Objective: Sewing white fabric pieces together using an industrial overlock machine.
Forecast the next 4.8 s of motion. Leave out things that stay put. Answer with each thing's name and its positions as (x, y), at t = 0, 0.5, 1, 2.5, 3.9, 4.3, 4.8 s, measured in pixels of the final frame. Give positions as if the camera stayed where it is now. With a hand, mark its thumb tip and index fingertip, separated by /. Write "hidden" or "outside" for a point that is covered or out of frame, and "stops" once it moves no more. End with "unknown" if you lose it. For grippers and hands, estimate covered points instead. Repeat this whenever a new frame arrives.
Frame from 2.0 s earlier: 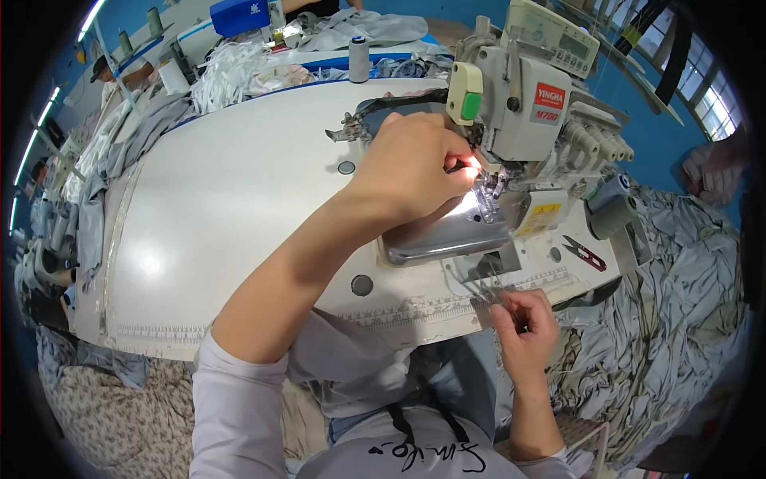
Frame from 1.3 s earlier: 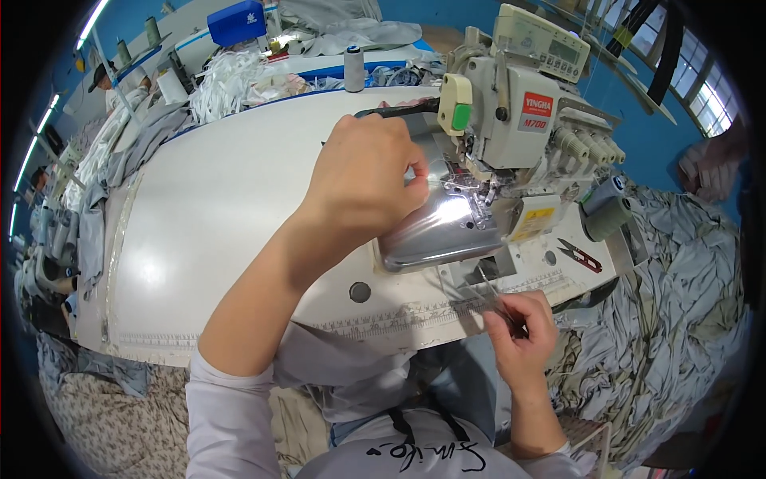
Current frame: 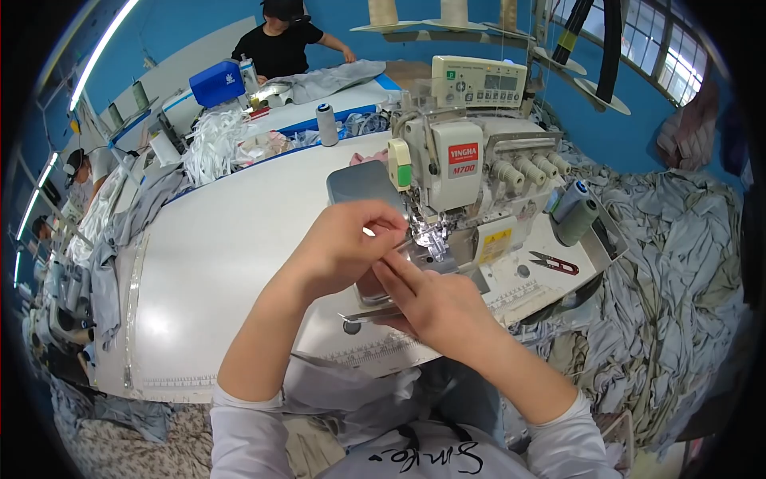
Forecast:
white and beige garment: (347, 393) (347, 393) (347, 393) (347, 393) (347, 393) (347, 393) (336, 403)
metal tweezers: (377, 314) (440, 266) (440, 264) hidden hidden hidden hidden
left hand: (397, 240)/(400, 229) (378, 154)/(377, 140) (401, 125)/(403, 111) (409, 138)/(398, 113) (314, 238)/(295, 210) (314, 437)/(305, 426) (323, 414)/(317, 400)
right hand: (394, 320)/(384, 267) (436, 262)/(438, 243) (437, 255)/(444, 247) (565, 216)/(566, 202) (545, 169)/(541, 168) (558, 175)/(552, 167) (458, 393)/(453, 388)

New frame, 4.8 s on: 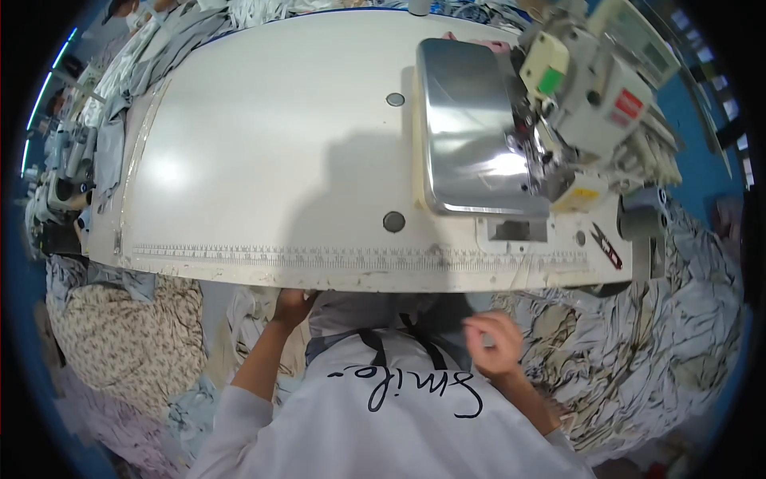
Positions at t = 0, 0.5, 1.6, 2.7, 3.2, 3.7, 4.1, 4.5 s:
white and beige garment: (357, 311) (360, 430) (294, 455) outside (374, 176) (394, 208) (410, 207) (423, 198)
left hand: (318, 295)/(315, 278) (266, 398)/(252, 400) unknown
right hand: (472, 327)/(471, 321) (361, 325)/(353, 312) (361, 358)/(357, 344) (390, 429)/(390, 415) (487, 203)/(489, 194) (502, 223)/(509, 211) (502, 251)/(500, 252) (522, 235)/(515, 238)

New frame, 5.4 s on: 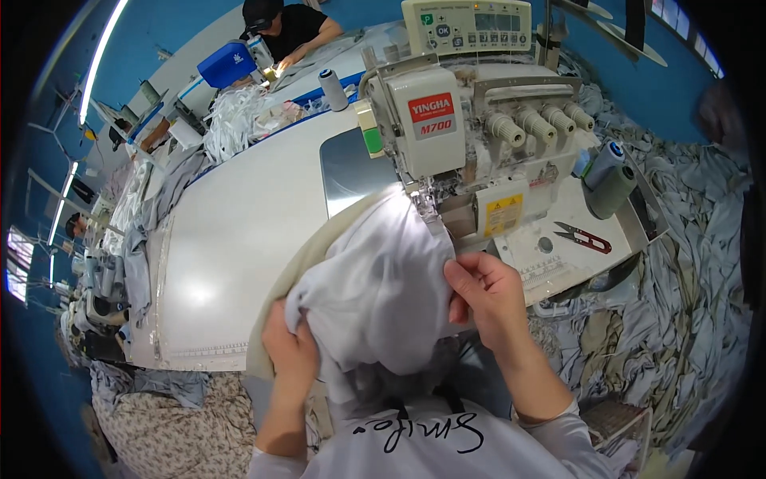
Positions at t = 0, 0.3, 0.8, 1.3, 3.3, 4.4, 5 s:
white and beige garment: (365, 293) (362, 289) (358, 279) (349, 255) (323, 289) (250, 334) (327, 274)
red thread snips: (583, 237) (583, 237) (583, 237) (583, 237) (540, 284) (259, 274) (271, 323)
left hand: (298, 311)/(296, 300) (262, 265)/(269, 249) (261, 226)/(267, 213) (246, 161)/(248, 149) (255, 218)/(261, 212) (222, 225)/(203, 230) (232, 221)/(222, 221)
right hand: (448, 268)/(446, 271) (446, 267)/(444, 271) (446, 268)/(445, 269) (444, 270)/(446, 272) (542, 293)/(541, 279) (269, 246)/(238, 290) (275, 311)/(274, 344)

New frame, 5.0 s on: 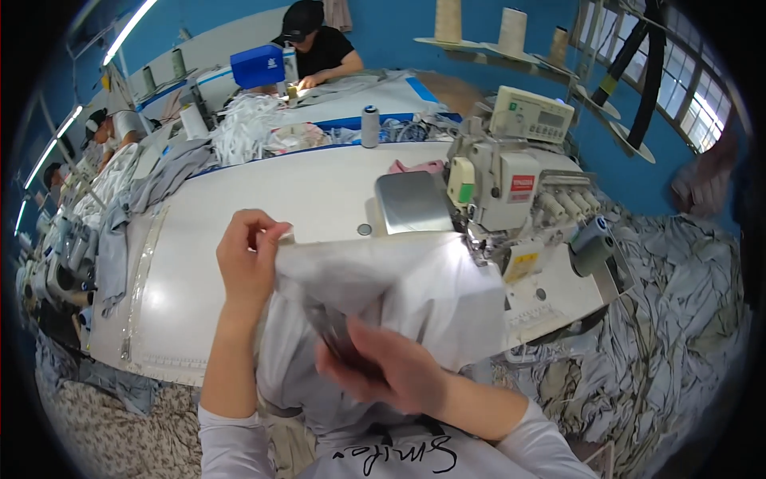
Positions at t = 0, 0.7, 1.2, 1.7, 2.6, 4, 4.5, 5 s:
white and beige garment: (377, 299) (402, 328) (381, 319) (386, 305) (377, 248) (376, 243) (381, 229) (321, 231)
red thread snips: (341, 341) (553, 305) stops
left hand: (280, 228)/(271, 225) (368, 386)/(356, 364) (256, 260)/(250, 251) (267, 202)/(263, 195) (289, 27)/(279, 28) (448, 315)/(468, 301) (445, 309)/(466, 291) (427, 223)/(433, 223)
right hand: (361, 328)/(335, 364) (503, 303)/(495, 301) (487, 299)/(477, 307) (479, 304)/(479, 314) (480, 305)/(479, 316) (482, 300)/(479, 319) (478, 308)/(488, 287) (493, 216)/(531, 158)

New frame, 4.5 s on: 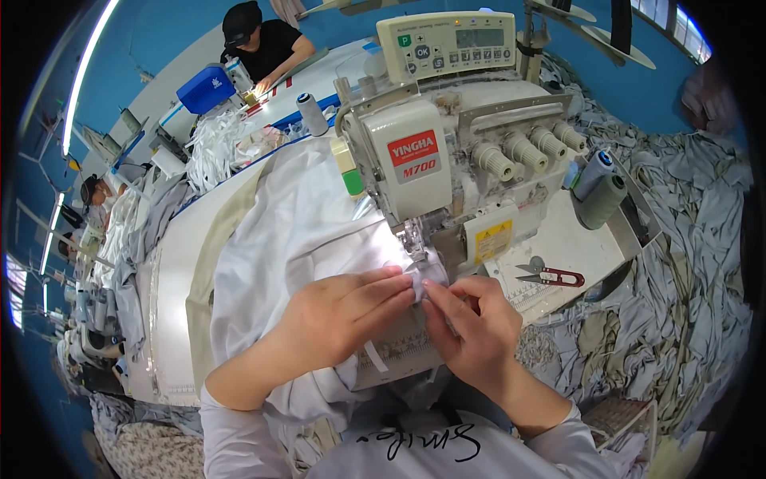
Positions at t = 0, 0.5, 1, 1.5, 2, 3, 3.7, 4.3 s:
white and beige garment: (287, 245) (250, 256) (245, 277) (248, 294) (256, 327) (376, 379) (381, 381) (419, 411)
left hand: (385, 317)/(406, 293) (360, 214)/(369, 211) (359, 200)/(373, 193) (345, 214)/(348, 210) (366, 400)/(368, 372) (319, 293)/(303, 246) (312, 279)/(305, 259) (279, 282)/(270, 300)
right hand: (433, 306)/(434, 283) (407, 197)/(409, 107) (377, 168)/(350, 56) (385, 211)/(373, 145) (407, 366)/(393, 349) (556, 409)/(549, 387) (578, 404)/(567, 385) (629, 391)/(618, 387)

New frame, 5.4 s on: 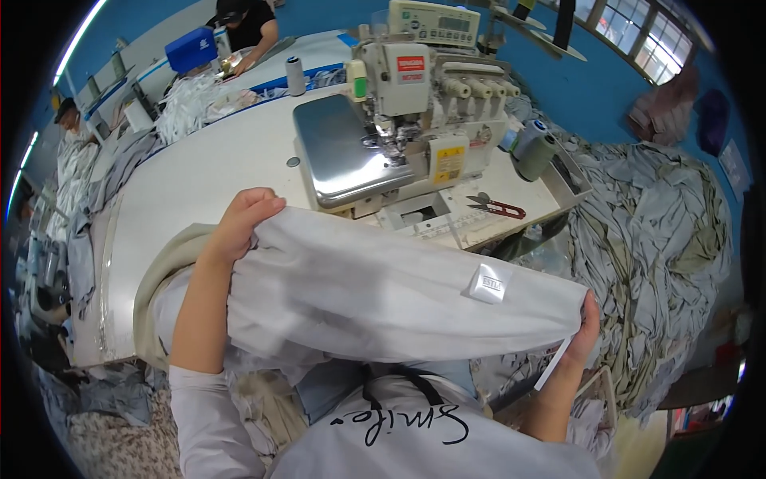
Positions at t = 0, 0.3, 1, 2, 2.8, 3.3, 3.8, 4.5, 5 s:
white and beige garment: (347, 293) (320, 295) (246, 304) (501, 344) (452, 422) hidden hidden hidden hidden
left hand: (281, 200)/(267, 216) (290, 201)/(273, 218) (308, 225)/(297, 247) (283, 329)/(296, 316) outside/(676, 452) (368, 430)/(373, 362) (307, 387)/(298, 379) (304, 410)/(297, 408) (287, 385)/(279, 380)
right hand: (591, 294)/(574, 287) (592, 291)/(575, 282) (296, 374)/(274, 360) (548, 309)/(541, 283) (520, 291)/(549, 264) unknown

